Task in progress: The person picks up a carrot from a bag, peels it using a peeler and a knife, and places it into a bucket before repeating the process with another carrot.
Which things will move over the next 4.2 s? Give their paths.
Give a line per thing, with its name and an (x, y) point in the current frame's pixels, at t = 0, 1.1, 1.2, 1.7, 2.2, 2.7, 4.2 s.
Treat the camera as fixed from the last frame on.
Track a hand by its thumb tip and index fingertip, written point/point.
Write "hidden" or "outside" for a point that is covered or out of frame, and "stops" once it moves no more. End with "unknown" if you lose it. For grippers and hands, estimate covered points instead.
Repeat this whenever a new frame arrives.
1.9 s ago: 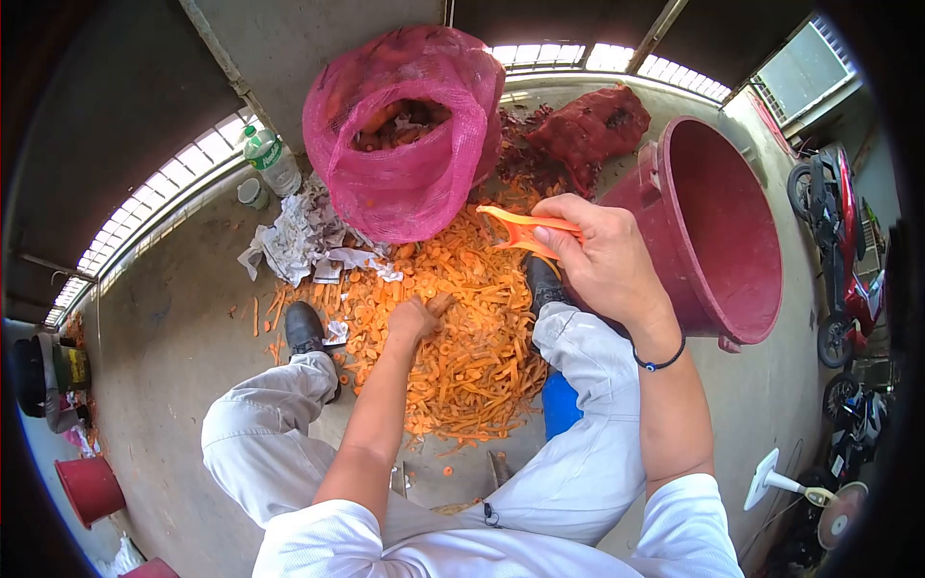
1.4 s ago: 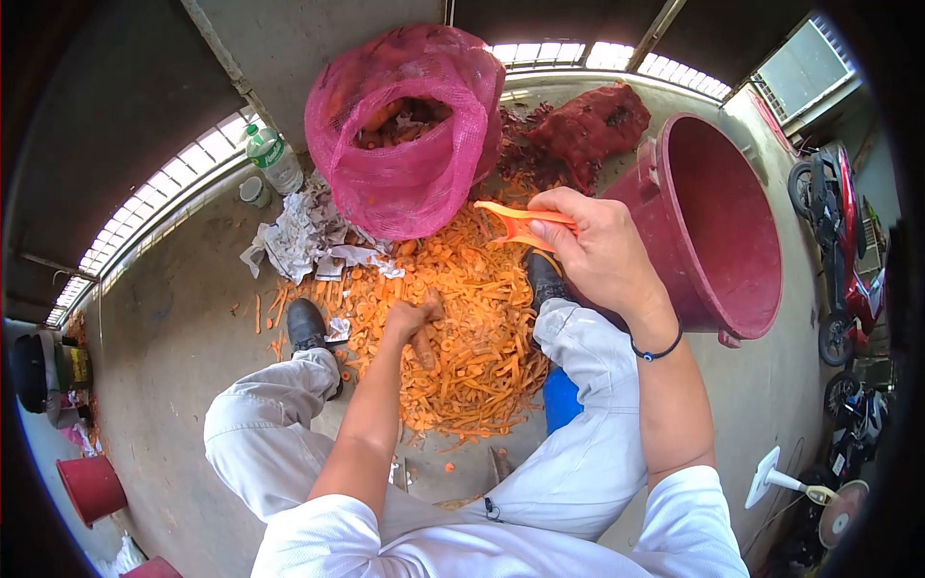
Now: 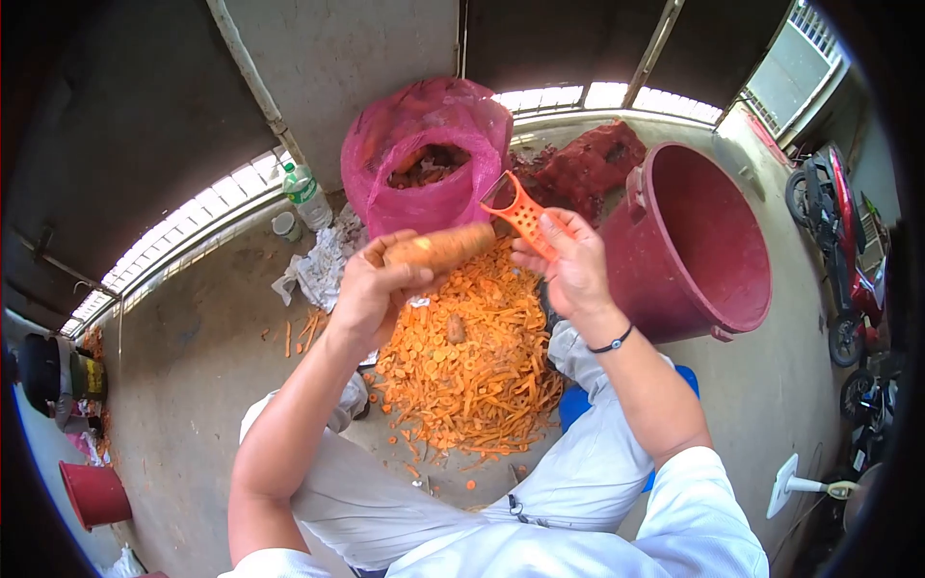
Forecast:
large carrot: (438, 250) (439, 302) (440, 303) (444, 335) (420, 313) (432, 316) (446, 350)
orange peeler: (523, 217) (463, 313) (464, 313) (473, 311) (489, 287) (464, 329) (540, 258)
left hand: (426, 267)/(413, 231) (429, 271)/(453, 277) (429, 274)/(453, 281) (443, 298)/(464, 308) (411, 285)/(437, 292) (419, 294)/(444, 299) (435, 320)/(457, 335)
right hand: (546, 216)/(543, 215) (482, 310)/(480, 287) (479, 310)/(480, 288) (494, 302)/(489, 285) (506, 283)/(509, 262) (475, 327)/(478, 308) (542, 255)/(552, 244)

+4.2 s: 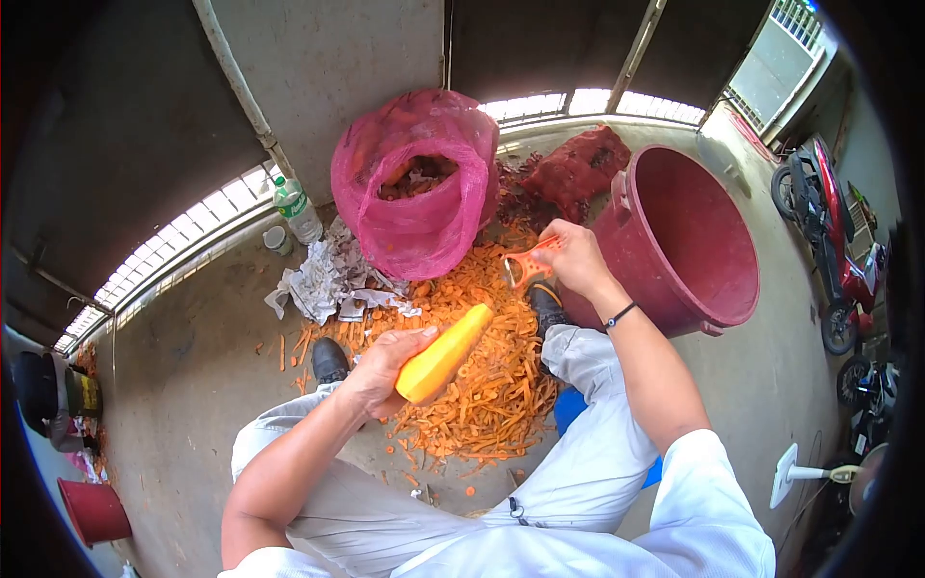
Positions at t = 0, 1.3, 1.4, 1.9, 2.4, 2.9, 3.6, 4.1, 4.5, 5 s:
large carrot: (442, 354) (420, 337) (429, 338) (440, 349) (437, 332) (444, 341) (435, 334) (432, 342) (436, 340) (428, 341)
orange peeler: (529, 263) (478, 305) (452, 342) (528, 261) (453, 337) (459, 337) (449, 341) (522, 258) (455, 334) (494, 293)
left hand: (430, 325)/(452, 339) (407, 313)/(433, 320) (415, 316)/(439, 324) (428, 326)/(457, 343) (422, 312)/(443, 320) (429, 316)/(450, 327) (419, 313)/(437, 322) (416, 322)/(445, 332) (418, 326)/(439, 329) (414, 322)/(437, 327)
right hand: (531, 260)/(541, 249) (482, 303)/(488, 286) (459, 338)/(462, 316) (532, 254)/(545, 244) (458, 336)/(464, 313) (467, 333)/(472, 314) (455, 337)/(461, 317) (530, 249)/(545, 242) (466, 329)/(472, 310) (500, 285)/(509, 271)

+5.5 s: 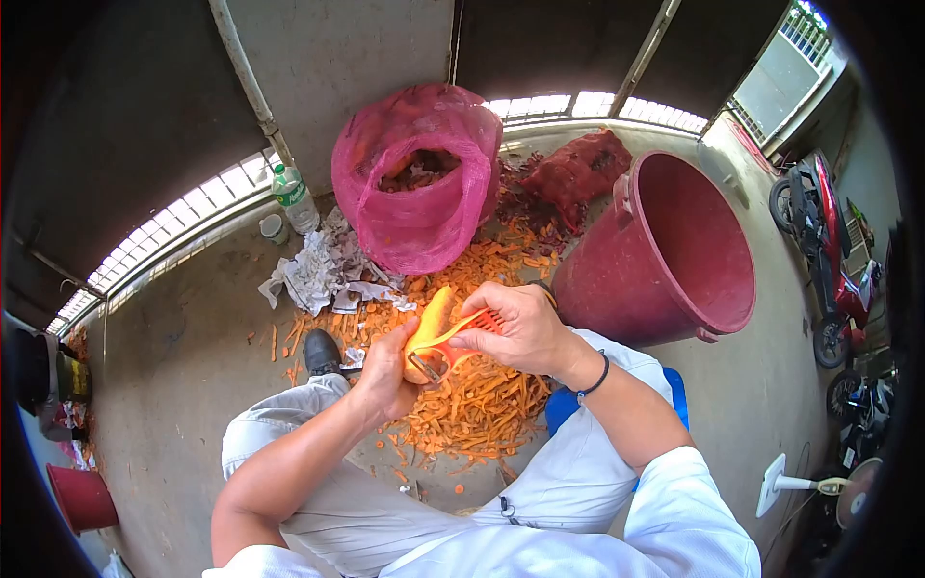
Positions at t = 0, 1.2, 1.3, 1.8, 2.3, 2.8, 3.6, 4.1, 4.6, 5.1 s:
large carrot: (429, 334) (435, 345) (430, 340) (424, 329) (428, 333) (446, 362) (440, 349) (431, 337) (430, 336) (442, 349)
orange peeler: (452, 344) (518, 259) (494, 290) (453, 343) (451, 351) (548, 246) (528, 259) (447, 350) (483, 321) (540, 251)
left hand: (413, 318)/(436, 324) (424, 323)/(446, 341) (416, 320)/(440, 337) (406, 313)/(430, 318) (411, 309)/(438, 312) (434, 333)/(456, 353) (430, 331)/(451, 341) (418, 316)/(444, 319) (419, 318)/(444, 322) (425, 330)/(455, 330)
right hand: (457, 341)/(466, 319) (529, 249)/(542, 241) (501, 283)/(511, 269) (463, 338)/(473, 317) (461, 351)/(468, 328) (550, 244)/(563, 236) (537, 250)/(550, 240) (456, 346)/(467, 323) (490, 315)/(499, 296) (548, 240)/(561, 233)

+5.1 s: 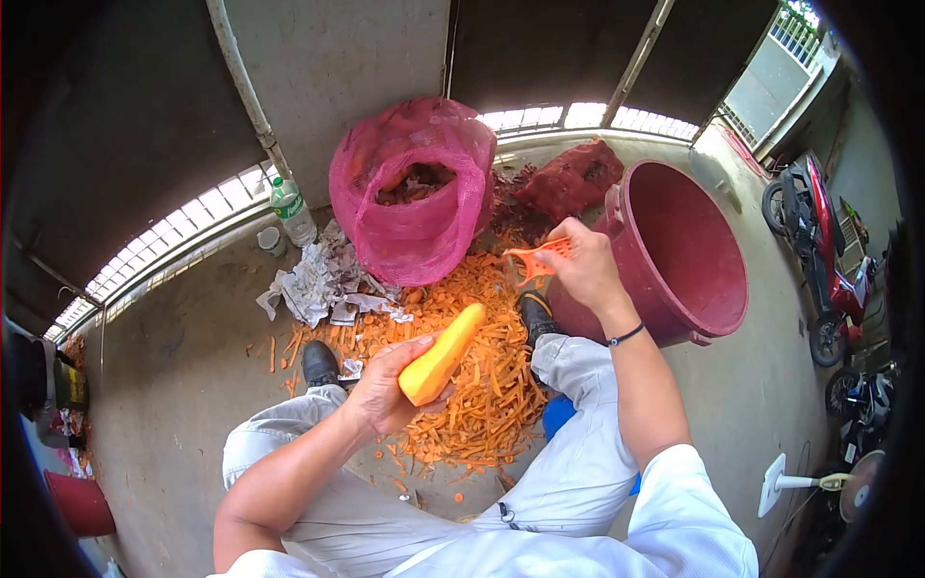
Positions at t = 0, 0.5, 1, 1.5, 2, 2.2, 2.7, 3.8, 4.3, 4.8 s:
large carrot: (441, 355) (437, 355) (433, 351) (440, 355) (450, 371) (440, 359) (445, 358) (465, 367) (410, 317) (426, 327)
orange peeler: (533, 260) (455, 356) (499, 297) (463, 350) (496, 304) (538, 257) (521, 268) (548, 266) (502, 347) (529, 281)
left hand: (424, 336)/(453, 336) (421, 344)/(449, 344) (416, 338)/(442, 343) (425, 336)/(448, 344) (437, 343)/(465, 361) (427, 337)/(450, 354) (431, 338)/(457, 342) (457, 362)/(467, 352) (409, 315)/(415, 300) (440, 340)/(435, 315)
right hand: (541, 250)/(553, 242) (464, 347)/(473, 327) (506, 287)/(517, 274) (468, 345)/(478, 324) (503, 301)/(515, 284) (544, 249)/(557, 237) (528, 258)/(541, 247) (552, 257)/(564, 246) (508, 339)/(504, 329) (534, 276)/(539, 254)

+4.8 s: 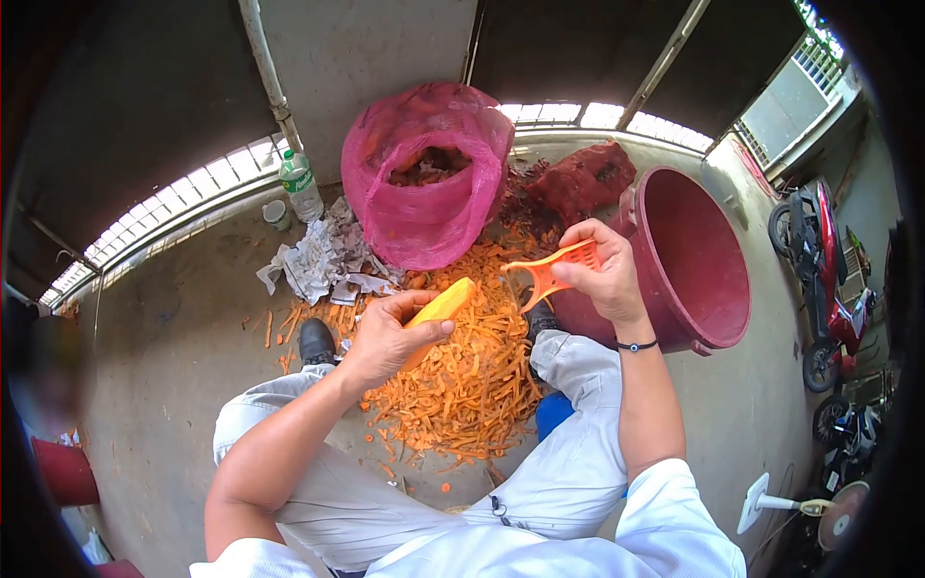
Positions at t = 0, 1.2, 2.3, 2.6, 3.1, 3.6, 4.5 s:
large carrot: (437, 312) (428, 309) (415, 307) (422, 307) (446, 354) (452, 390) (460, 422)
orange peeler: (546, 273) (537, 259) (638, 430) (621, 436) stops
small knife with red handle: hidden hidden (652, 414) (651, 415) (654, 397) (510, 389) (541, 342)
left hand: (451, 326)/(446, 300) (411, 277)/(426, 276) (408, 274)/(433, 270) (416, 281)/(436, 270) (459, 352)/(469, 326) (473, 396)/(486, 381) (466, 452)/(483, 424)
right hand: (553, 269)/(559, 247) (545, 254)/(554, 248) (648, 430)/(653, 428) (644, 436)/(648, 429) (648, 410)/(654, 400) (504, 410)/(530, 392) (541, 351)/(555, 352)

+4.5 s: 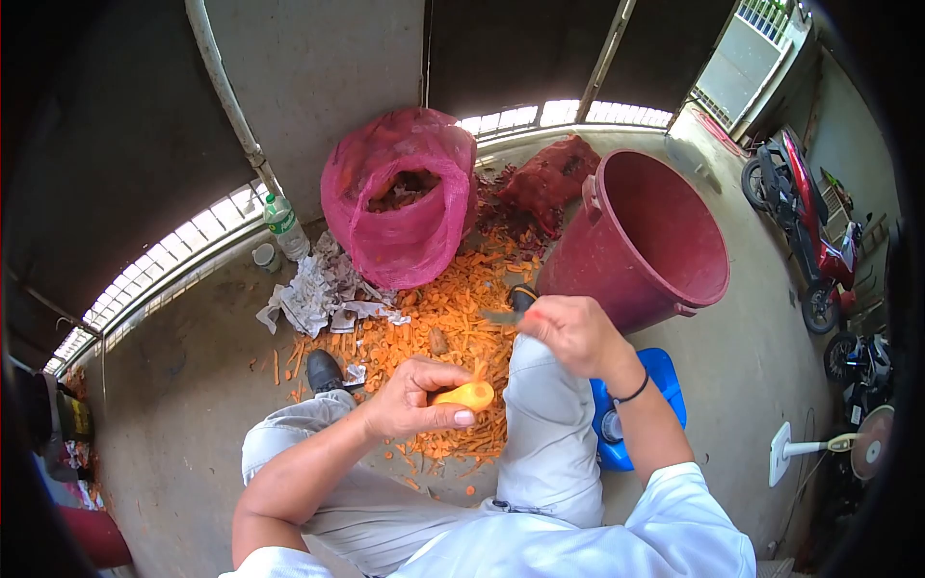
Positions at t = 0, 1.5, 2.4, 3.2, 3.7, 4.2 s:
large carrot: (462, 397) (434, 343) (458, 353) (455, 348) (457, 347) (457, 355)
small knife with red handle: (520, 319) (512, 350) (507, 306) (526, 297) (494, 354) (507, 323)
left hand: (472, 421)/(484, 397) (441, 330)/(429, 306) (483, 372)/(463, 343) (478, 369)/(449, 337) (478, 372)/(444, 332) (474, 380)/(438, 342)
right hand: (520, 325)/(535, 327) (488, 356)/(492, 339) (517, 320)/(525, 305) (534, 311)/(536, 302) (505, 367)/(513, 348) (514, 343)/(523, 333)

